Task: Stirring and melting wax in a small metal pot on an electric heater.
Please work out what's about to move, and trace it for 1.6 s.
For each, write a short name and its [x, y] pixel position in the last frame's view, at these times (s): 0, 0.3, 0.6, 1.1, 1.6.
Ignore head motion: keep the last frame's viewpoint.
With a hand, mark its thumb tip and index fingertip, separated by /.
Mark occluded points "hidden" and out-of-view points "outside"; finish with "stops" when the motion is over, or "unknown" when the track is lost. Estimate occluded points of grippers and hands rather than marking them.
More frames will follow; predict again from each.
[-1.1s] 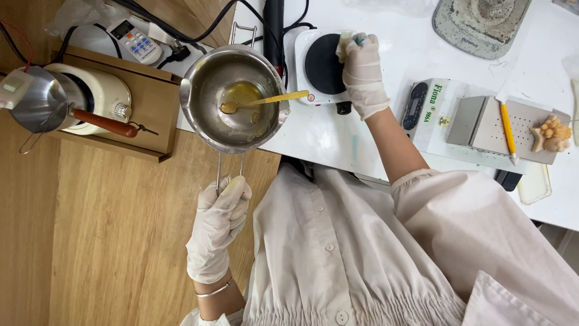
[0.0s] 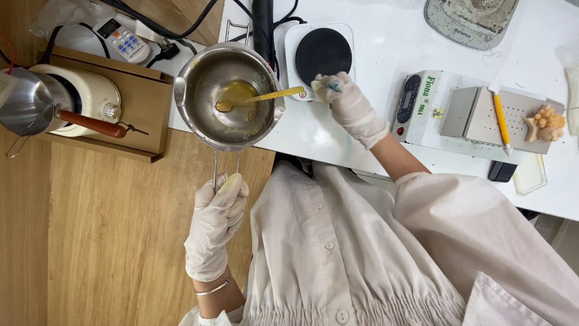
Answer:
stainless steel melting pot with wire handle: [229, 96] [231, 96] [229, 101] [237, 68] [256, 50]
crumpled stained tissue: [324, 87] [371, 41] [324, 86] [326, 92] [320, 87]
yellow stirring spoon: [260, 98] [262, 98] [260, 102] [262, 67] [279, 72]
left hand: [236, 178]/[240, 194] [240, 179]/[244, 195] [235, 179]/[241, 199] [235, 169]/[240, 196] [243, 187]/[247, 216]
right hand: [325, 87]/[318, 84] [366, 39]/[361, 44] [330, 90]/[324, 86] [325, 103]/[335, 88] [315, 93]/[321, 88]

